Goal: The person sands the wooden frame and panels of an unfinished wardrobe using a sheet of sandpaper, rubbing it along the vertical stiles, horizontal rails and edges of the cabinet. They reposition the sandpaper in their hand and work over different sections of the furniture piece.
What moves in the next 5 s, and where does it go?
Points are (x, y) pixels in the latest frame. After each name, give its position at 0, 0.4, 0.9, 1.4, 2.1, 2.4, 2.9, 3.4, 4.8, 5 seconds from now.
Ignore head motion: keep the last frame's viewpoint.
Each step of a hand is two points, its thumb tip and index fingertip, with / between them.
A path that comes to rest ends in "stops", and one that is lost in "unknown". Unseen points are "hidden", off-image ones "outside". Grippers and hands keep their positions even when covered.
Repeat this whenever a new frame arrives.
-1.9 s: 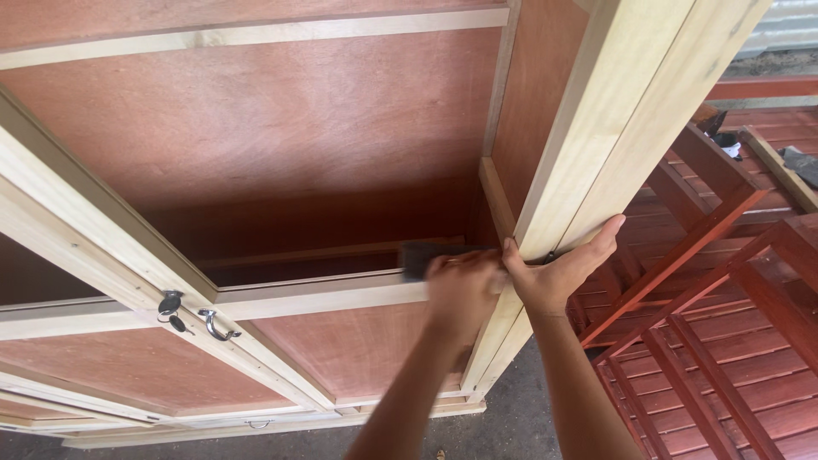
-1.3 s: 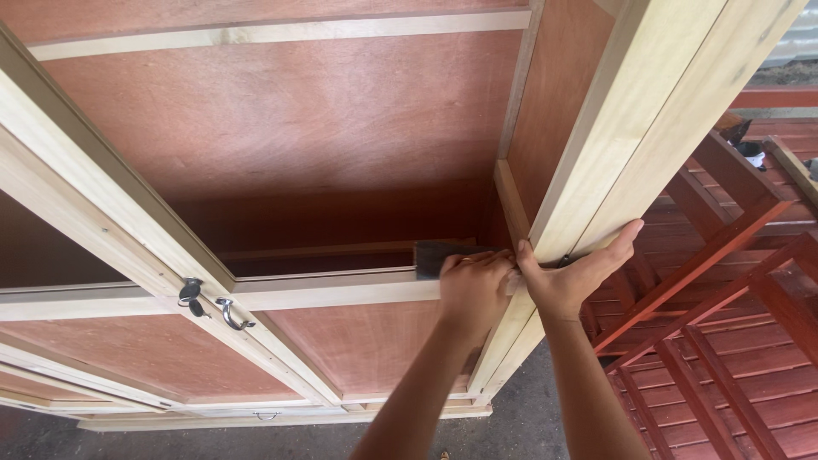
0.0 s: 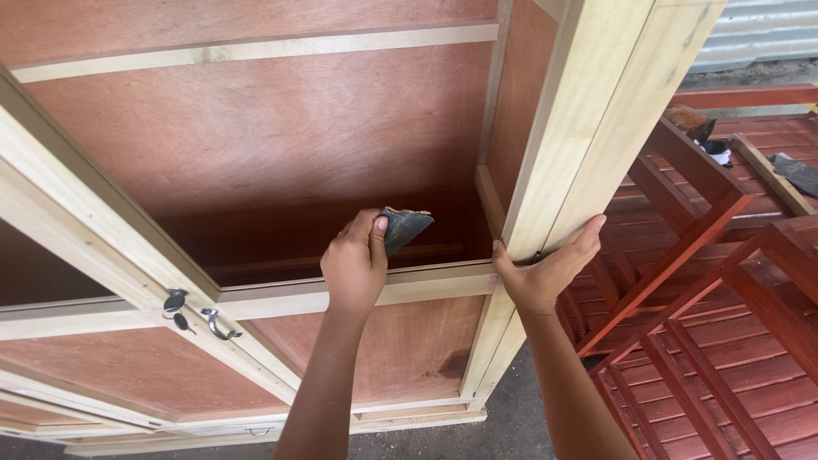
dark gray folded sandpaper: (400, 229) (400, 224) (389, 289) (436, 268) (435, 272) (306, 287) (388, 293) (418, 260) (458, 253) (461, 272)
left hand: (380, 218)/(381, 221) (383, 207)/(380, 211) (433, 289)/(422, 285) (490, 278)/(481, 263) (483, 290)/(475, 277) (338, 286)/(339, 269) (414, 286)/(410, 291) (372, 239)/(391, 238) (382, 251)/(381, 261) (381, 250)/(380, 262)
right hand: (501, 246)/(603, 221) (499, 245)/(600, 220) (496, 247)/(597, 221) (493, 245)/(595, 219) (492, 249)/(592, 221) (494, 245)/(593, 217) (504, 265)/(559, 240) (410, 291)/(404, 248) (454, 283)/(446, 245) (457, 302)/(448, 255)

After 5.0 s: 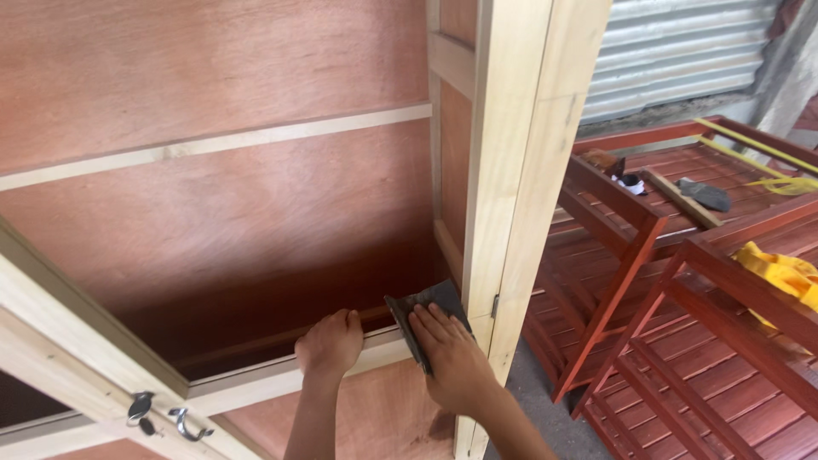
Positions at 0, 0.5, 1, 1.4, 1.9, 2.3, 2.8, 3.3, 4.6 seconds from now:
dark gray folded sandpaper: (429, 321) (433, 321) (446, 285) (455, 252) (446, 258) (441, 259) (446, 262) (386, 242) (410, 307)
left hand: (350, 312)/(350, 324) (355, 308)/(353, 318) (430, 298)/(432, 287) (462, 279)/(460, 272) (461, 267)/(476, 256) (458, 272)/(471, 259) (464, 275)/(475, 265) (376, 236)/(389, 225) (339, 311)/(337, 325)
right hand: (430, 351)/(415, 307) (439, 355)/(425, 312) (476, 295)/(475, 279) (512, 245)/(539, 219) (515, 243)/(537, 211) (512, 253)/(530, 217) (513, 253)/(532, 216) (436, 304)/(479, 216) (392, 345)/(388, 309)

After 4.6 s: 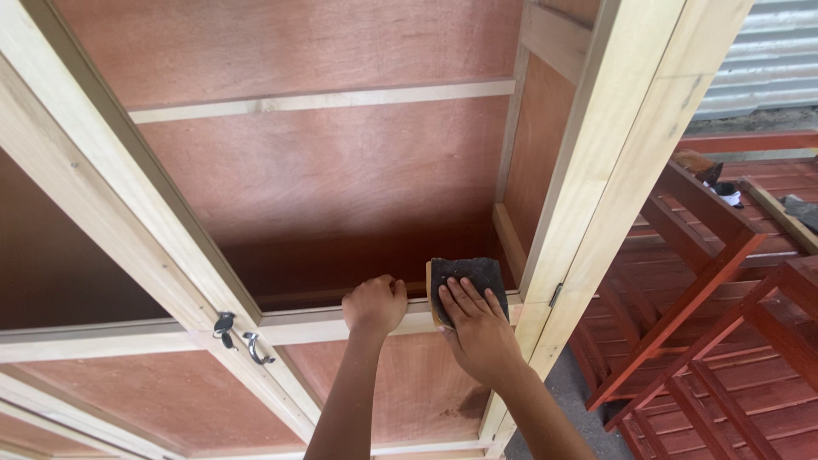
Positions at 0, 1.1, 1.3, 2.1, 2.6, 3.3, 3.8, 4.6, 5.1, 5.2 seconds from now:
dark gray folded sandpaper: (467, 291) (466, 297) (466, 298) (467, 297) (479, 294) (481, 292) (478, 283) (382, 301) (400, 298) (452, 288)
left hand: (396, 283)/(392, 296) (396, 289)/(391, 301) (396, 289)/(391, 301) (398, 287)/(392, 302) (402, 280)/(395, 297) (401, 286)/(395, 305) (398, 289)/(393, 307) (360, 269)/(366, 257) (362, 275)/(370, 264) (351, 277)/(360, 269)

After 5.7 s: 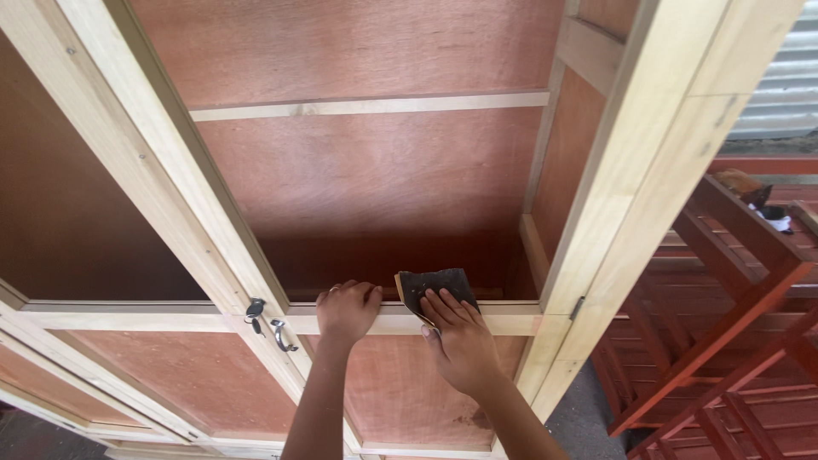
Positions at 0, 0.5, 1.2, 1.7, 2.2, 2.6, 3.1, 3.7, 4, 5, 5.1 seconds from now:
dark gray folded sandpaper: (436, 295) (484, 286) (508, 285) (361, 298) (466, 306) (345, 301) (519, 309) (516, 320) (509, 329) (491, 323) (486, 320)
left hand: (375, 287)/(372, 292) (450, 282)/(438, 254) (477, 281)/(499, 278) (382, 313)/(374, 269) (477, 326)/(483, 287) (362, 311)/(365, 290) (534, 333)/(536, 297) (546, 336)/(557, 293) (538, 345)/(546, 302) (525, 331)/(531, 296) (521, 327)/(526, 291)
right hand: (431, 327)/(430, 301) (466, 303)/(466, 285) (565, 302)/(535, 283) (507, 291)/(508, 272) (523, 294)/(526, 259) (541, 289)/(531, 276) (565, 253)/(705, 238) (562, 261)/(710, 247) (564, 260)/(712, 245) (557, 261)/(701, 237) (550, 257)/(694, 226)

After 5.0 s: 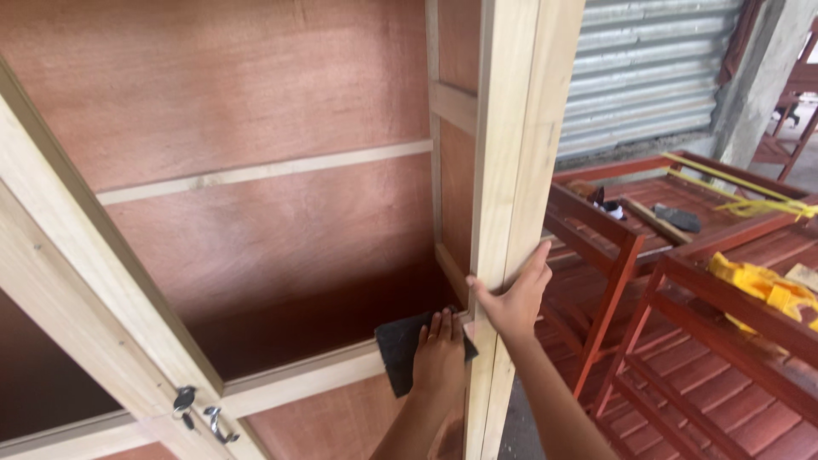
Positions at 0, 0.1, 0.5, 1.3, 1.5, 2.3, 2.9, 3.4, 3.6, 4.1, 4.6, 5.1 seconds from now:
dark gray folded sandpaper: (423, 348) (418, 347) (377, 322) (393, 330) (389, 328) (317, 353) (410, 330) (386, 335) (406, 327) (361, 336) (391, 292) (381, 324)
left hand: (454, 346)/(451, 313) (450, 343)/(446, 310) (410, 305)/(398, 283) (422, 324)/(418, 297) (417, 323)/(412, 296) (341, 352)/(344, 319) (447, 335)/(437, 307) (419, 335)/(411, 306) (431, 327)/(431, 299) (394, 297)/(389, 306) (335, 279)/(356, 279) (313, 339)/(313, 354)
right hand: (462, 272)/(554, 230) (456, 271)/(546, 222) (449, 265)/(508, 218) (429, 261)/(489, 210) (427, 260)/(486, 209) (444, 265)/(494, 220) (450, 258)/(506, 212) (446, 260)/(502, 208) (443, 258)/(503, 205) (430, 336)/(450, 280) (418, 319)/(401, 272) (379, 349)/(390, 311)

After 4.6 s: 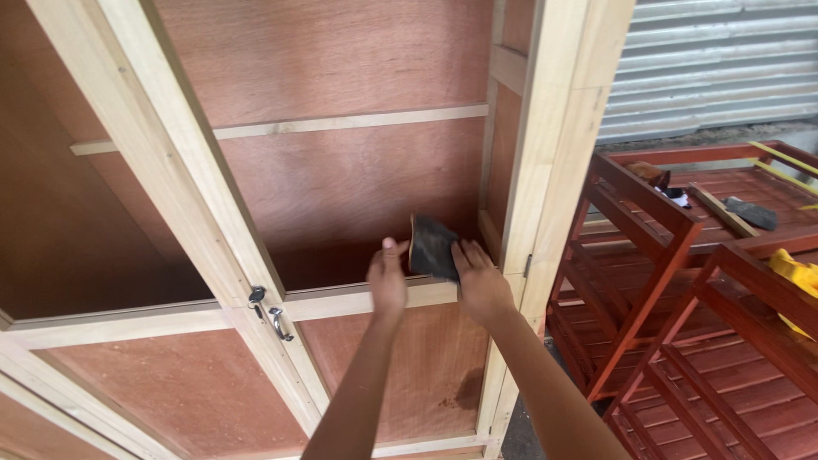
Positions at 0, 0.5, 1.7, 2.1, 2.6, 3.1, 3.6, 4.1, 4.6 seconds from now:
dark gray folded sandpaper: (436, 249) (423, 279) (386, 296) (409, 289) (440, 284) (459, 279) stops
left hand: (386, 230)/(405, 233) (362, 284)/(360, 297) (362, 290)/(358, 297) (358, 286)/(360, 300) (357, 288)/(359, 304) (356, 289)/(359, 303) (357, 289)/(360, 304) (358, 287)/(361, 301) (357, 290)/(359, 309)
right hand: (457, 277)/(447, 232) (418, 301)/(433, 268) (396, 315)/(406, 282) (416, 313)/(426, 284) (438, 310)/(447, 285) (454, 300)/(463, 276) stops

